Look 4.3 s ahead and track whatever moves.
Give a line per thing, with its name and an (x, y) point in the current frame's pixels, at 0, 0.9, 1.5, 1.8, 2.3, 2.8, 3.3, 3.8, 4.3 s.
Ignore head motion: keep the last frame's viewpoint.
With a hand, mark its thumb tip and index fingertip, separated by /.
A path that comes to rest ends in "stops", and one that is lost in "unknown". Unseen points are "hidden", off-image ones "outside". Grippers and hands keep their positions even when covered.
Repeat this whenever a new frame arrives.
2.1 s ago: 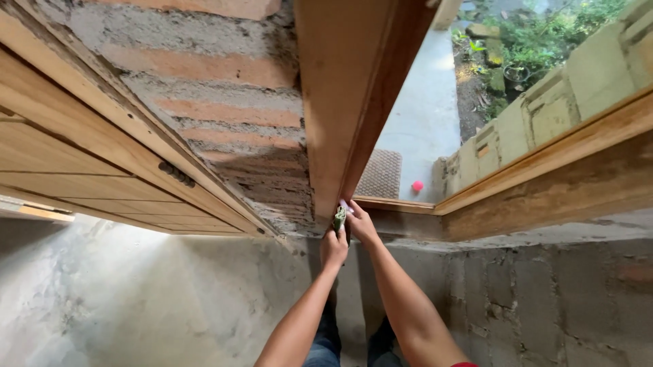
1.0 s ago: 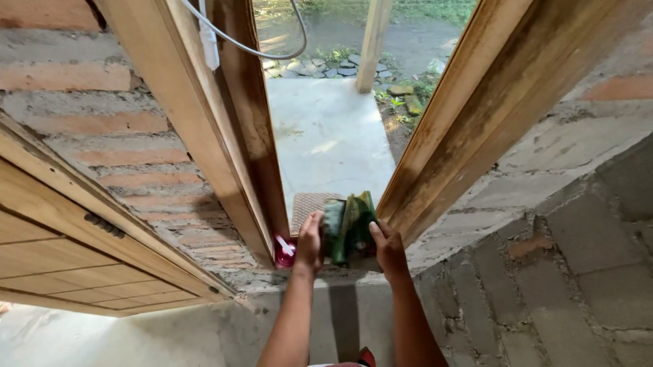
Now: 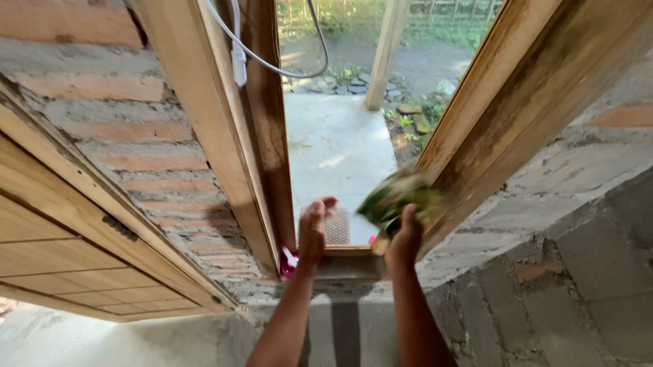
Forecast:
green and yellow cloth: (398, 202) (336, 128) (333, 116) (337, 92) (405, 104) (400, 63) (322, 98) (415, 90) (414, 70)
left hand: (319, 203)/(337, 199) (305, 145)/(289, 118) (302, 146)/(280, 116) (304, 145)/(289, 116) (303, 147)/(288, 120) (306, 139)/(287, 114) (342, 112)/(316, 79) (438, 115)/(451, 72) (442, 85)/(454, 36)
right hand: (400, 208)/(400, 207) (317, 140)/(313, 119) (306, 133)/(308, 113) (317, 111)/(314, 81) (379, 119)/(391, 90) (368, 78)/(389, 43) (381, 124)/(377, 95) (486, 98)/(515, 50) (482, 101)/(500, 58)

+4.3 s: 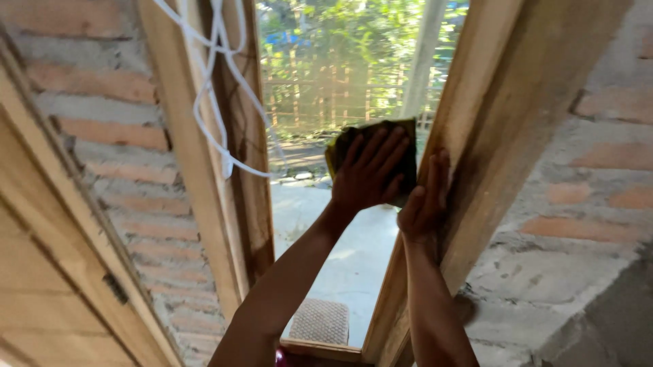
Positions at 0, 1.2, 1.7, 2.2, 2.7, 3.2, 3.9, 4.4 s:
green and yellow cloth: (373, 161) (298, 130) (306, 130) (374, 126) (287, 120) (383, 95) (303, 82) (369, 95)
left hand: (398, 174)/(401, 139) (336, 149)/(331, 109) (335, 141)/(324, 102) (399, 148)/(410, 111) (314, 128)/(298, 89) (415, 115)/(424, 75) (336, 85)/(311, 45) (400, 109)/(400, 68)
right hand: (419, 189)/(435, 158) (401, 184)/(421, 159) (404, 152)/(429, 123) (400, 128)/(428, 91) (399, 134)/(420, 104) (404, 131)/(432, 100) stops

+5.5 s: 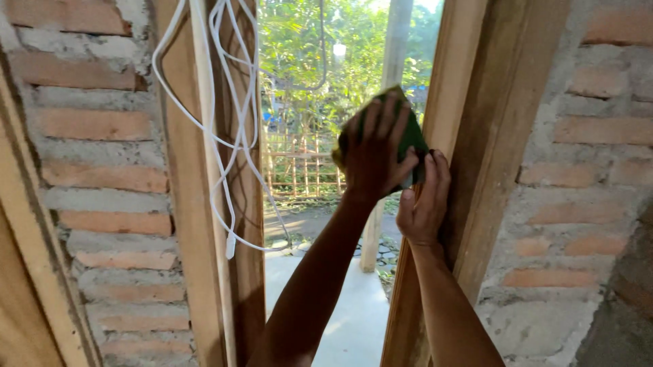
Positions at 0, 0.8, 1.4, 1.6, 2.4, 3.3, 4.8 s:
green and yellow cloth: (382, 141) (294, 149) (389, 161) (382, 196) (355, 172) (299, 182) (315, 166)
left hand: (409, 148)/(399, 102) (312, 144)/(291, 110) (417, 174)/(423, 136) (409, 208)/(413, 175) (383, 176)/(376, 139) (324, 174)/(291, 144) (340, 161)/(317, 130)
right hand: (409, 187)/(429, 156) (409, 190)/(426, 162) (417, 195)/(439, 159) (416, 202)/(442, 160) (412, 191)/(426, 165) (413, 187)/(426, 164) (416, 195)/(428, 164)

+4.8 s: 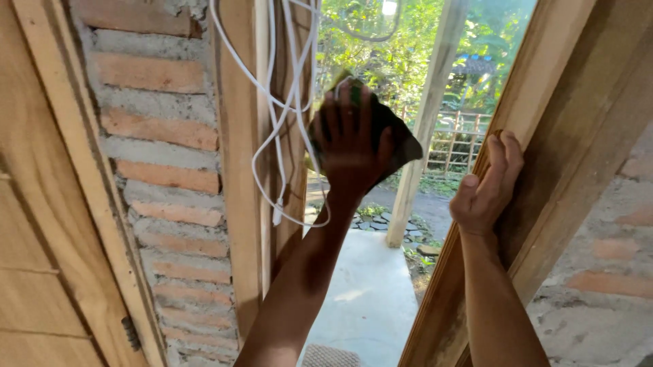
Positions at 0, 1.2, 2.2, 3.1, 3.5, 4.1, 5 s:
green and yellow cloth: (362, 131) (430, 137) (417, 163) (435, 124) (439, 138) (442, 143) (423, 203)
left hand: (391, 127)/(369, 89) (464, 149)/(471, 107) (450, 174)/(457, 132) (473, 140)/(482, 89) (471, 153)/(484, 110) (481, 161)/(495, 115) (456, 223)/(467, 184)
right hand: (475, 173)/(492, 139) (472, 171)/(493, 135) (465, 176)/(490, 141) (469, 172)/(486, 142) (469, 166)/(484, 139) (497, 175)/(500, 156) (451, 241)/(469, 216)

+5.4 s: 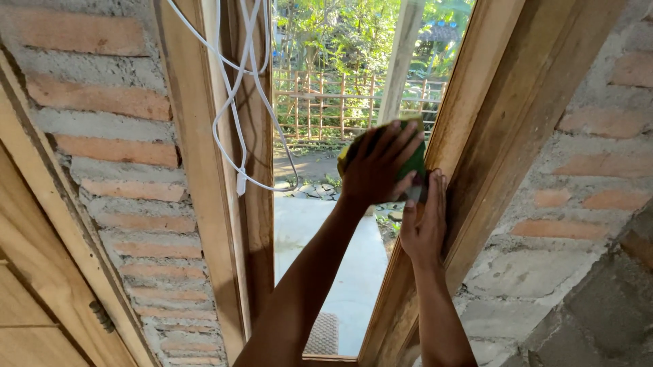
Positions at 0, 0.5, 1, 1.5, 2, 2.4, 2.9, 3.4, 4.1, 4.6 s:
green and yellow cloth: (384, 158) (384, 138) (320, 110) (413, 109) (412, 119) (329, 117) (330, 228) (332, 294) (335, 311) (364, 280)
left hand: (414, 174)/(422, 134) (413, 153)/(417, 108) (352, 110)/(331, 67) (440, 120)/(451, 79) (440, 130)/(450, 91) (360, 117)/(339, 75) (324, 214)/(321, 190) (317, 283)/(329, 274) (320, 294)/(323, 281) (344, 267)/(366, 258)
right hand: (411, 200)/(434, 173) (410, 204)/(437, 178) (431, 151)/(459, 124) (432, 136)/(460, 105) (435, 138)/(460, 104) (434, 132)/(449, 109) (365, 247)/(381, 223) (339, 298)/(339, 289) (342, 302)/(340, 303) (352, 299)/(370, 266)

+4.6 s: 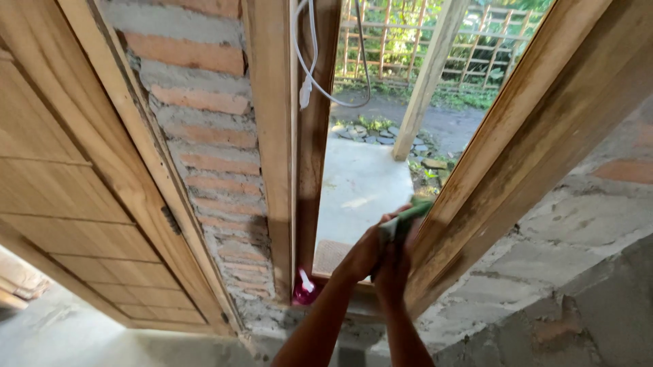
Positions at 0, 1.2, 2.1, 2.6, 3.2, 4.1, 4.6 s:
green and yellow cloth: (401, 229) (398, 73) (396, 37) (400, 24) (484, 42) (466, 59) (460, 82)
left hand: (381, 215)/(402, 210) (353, 136)/(348, 105) (351, 130)/(347, 99) (352, 133)/(347, 106) (349, 131)/(344, 103) stops
right hand: (389, 245)/(408, 216) (372, 99)/(368, 58) (358, 62)/(365, 19) (356, 56)/(363, 0) (439, 71)/(452, 21) (428, 76)/(446, 31) (426, 92)/(442, 50)

